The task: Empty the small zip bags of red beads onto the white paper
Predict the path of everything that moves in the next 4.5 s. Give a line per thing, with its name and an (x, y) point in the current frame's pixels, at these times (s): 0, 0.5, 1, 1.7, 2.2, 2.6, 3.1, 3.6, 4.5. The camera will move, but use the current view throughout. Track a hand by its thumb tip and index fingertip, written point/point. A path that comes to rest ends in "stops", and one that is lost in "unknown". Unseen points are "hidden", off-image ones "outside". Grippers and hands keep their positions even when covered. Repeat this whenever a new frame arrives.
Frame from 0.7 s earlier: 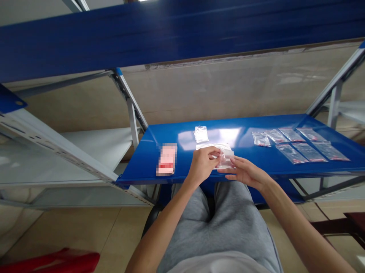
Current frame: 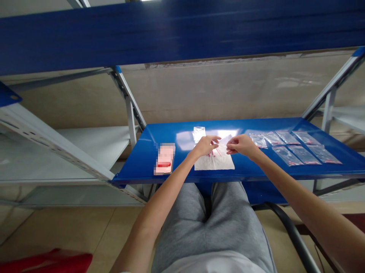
small clear zip bag: (223, 144) (216, 145) (216, 144) (217, 146) (219, 148) (220, 144) (223, 143) (219, 146) (199, 132)
left hand: (217, 145)/(221, 140) (211, 148)/(214, 149) (209, 148)/(211, 149) (210, 147)/(212, 150) (216, 155)/(214, 152) (216, 161)/(217, 161) (214, 157)/(216, 157) (217, 146)/(217, 148) (197, 130)/(195, 126)
right hand: (225, 148)/(228, 149) (223, 147)/(222, 152) (215, 145)/(219, 147) (218, 151)/(222, 147) (219, 155)/(221, 156) (222, 153)/(222, 155) (225, 151)/(224, 155) (217, 148)/(216, 150) (203, 136)/(204, 134)

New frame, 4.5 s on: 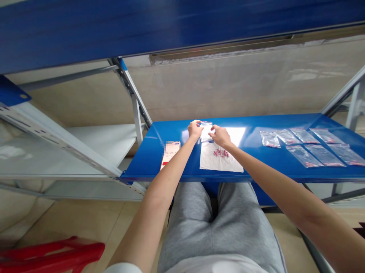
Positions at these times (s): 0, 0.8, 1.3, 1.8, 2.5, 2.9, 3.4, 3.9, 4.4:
small clear zip bag: (270, 139) (259, 138) (251, 129) (219, 158) (219, 163) (215, 164) (219, 164) (218, 154) (218, 148)
left hand: (203, 127)/(201, 123) (257, 135)/(253, 135) (252, 131)/(251, 135) (229, 164)/(221, 167) (227, 158)/(219, 165) (215, 153)/(212, 159) (214, 162)/(223, 159) (216, 154)/(218, 146) (210, 147)/(208, 142)
right hand: (210, 133)/(210, 131) (258, 146)/(255, 144) (251, 135)/(248, 139) (219, 161)/(223, 164) (220, 161)/(223, 168) (220, 160)/(225, 167) (223, 156)/(228, 165) (225, 149)/(220, 150) (227, 145)/(229, 147)

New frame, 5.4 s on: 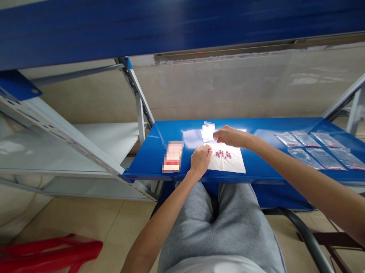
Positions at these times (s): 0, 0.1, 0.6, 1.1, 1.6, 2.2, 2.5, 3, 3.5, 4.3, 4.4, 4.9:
small clear zip bag: (213, 143) (213, 143) (214, 142) (214, 142) (214, 143) (216, 141) (222, 128) (219, 130) (222, 134) stops
small clear zip bag: (307, 157) (307, 157) (307, 157) (307, 157) (307, 157) (307, 157) (307, 157) (307, 157) (307, 157) (303, 152) (301, 152) (283, 146)
left hand: (210, 151)/(211, 152) (210, 151)/(211, 152) (210, 151)/(211, 153) (210, 151)/(211, 151) (210, 152)/(211, 150) (210, 148)/(211, 148) (213, 140)/(210, 137) (214, 126)/(218, 122) (218, 134)/(220, 135) (287, 151)/(281, 150) (290, 153)/(283, 152) (274, 156)/(271, 157)
right hand: (219, 139)/(218, 144) (218, 140)/(217, 143) (220, 141)/(218, 139) (217, 143)/(214, 137) (214, 140)/(212, 140) (219, 138)/(220, 132) (222, 132)/(228, 133) (223, 134)/(225, 128) (227, 133)/(224, 130) (301, 160)/(298, 158) (299, 162)/(295, 160) (271, 153)/(270, 162)

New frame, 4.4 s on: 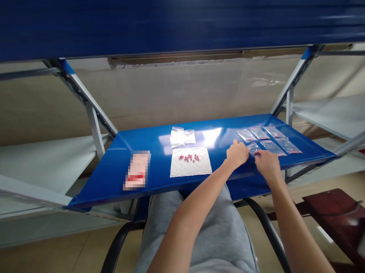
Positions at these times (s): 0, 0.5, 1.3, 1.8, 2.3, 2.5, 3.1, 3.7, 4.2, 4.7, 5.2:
small clear zip bag: (253, 149) (226, 151) (183, 189) (176, 184) (181, 178) (180, 183) (185, 172) (187, 147) (180, 148) stops
left hand: (248, 149)/(244, 149) (231, 157)/(230, 157) (191, 184)/(191, 190) (183, 182)/(183, 190) (180, 180)/(187, 180) (182, 181)/(191, 178) (186, 172)/(189, 167) (182, 143)/(185, 138) (180, 151)/(182, 149) (178, 154)/(181, 154) (178, 154)/(181, 154)
right hand: (257, 156)/(254, 154) (228, 154)/(230, 162) (190, 183)/(192, 191) (188, 181)/(196, 189) (193, 178)/(203, 186) (190, 181)/(202, 190) (195, 167)/(190, 165) (197, 146)/(200, 146) (191, 143)/(190, 148) (184, 149)/(183, 150) (182, 149)/(185, 147)

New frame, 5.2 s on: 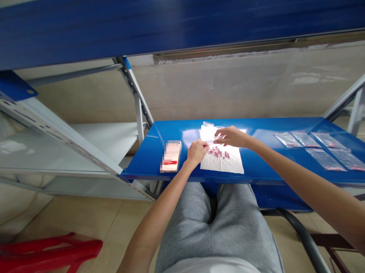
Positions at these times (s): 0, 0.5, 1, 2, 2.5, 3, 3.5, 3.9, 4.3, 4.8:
small clear zip bag: (213, 141) (215, 140) (218, 131) (222, 132) stops
left hand: (207, 147)/(209, 147) (208, 147)/(209, 147) (210, 137)/(209, 134) (217, 122)/(221, 116) (209, 150)/(208, 147) (210, 158)/(208, 156) (211, 157)/(212, 152) (209, 157)/(210, 152) (220, 149)/(223, 146) (271, 136)/(267, 133)
right hand: (214, 143)/(215, 141) (219, 137)/(221, 142) (223, 126)/(224, 132) (228, 134)/(228, 129) (228, 133)/(226, 132) (236, 149)/(232, 148) (231, 149)/(228, 149) (230, 151)/(227, 151) (273, 141)/(271, 138) (287, 147)/(281, 144)

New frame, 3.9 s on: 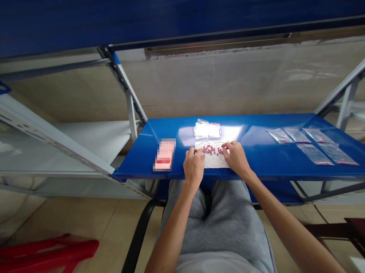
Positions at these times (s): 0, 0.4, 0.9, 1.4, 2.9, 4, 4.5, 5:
small clear zip bag: (279, 136) (279, 136) (277, 133) (272, 143) (220, 155) (219, 156) (216, 157) (218, 153)
left hand: (203, 155)/(204, 149) (213, 147)/(216, 143) (263, 133)/(260, 130) (261, 141)/(262, 142) (220, 155)/(221, 157) (213, 157)/(217, 153) (211, 154)/(212, 148) (207, 150)/(206, 146)
right hand: (224, 149)/(221, 148) (266, 138)/(264, 135) (279, 143)/(273, 140) (269, 146)/(267, 149) (225, 156)/(224, 163) (226, 147)/(228, 153) (222, 154)/(222, 154) (226, 151)/(228, 152)

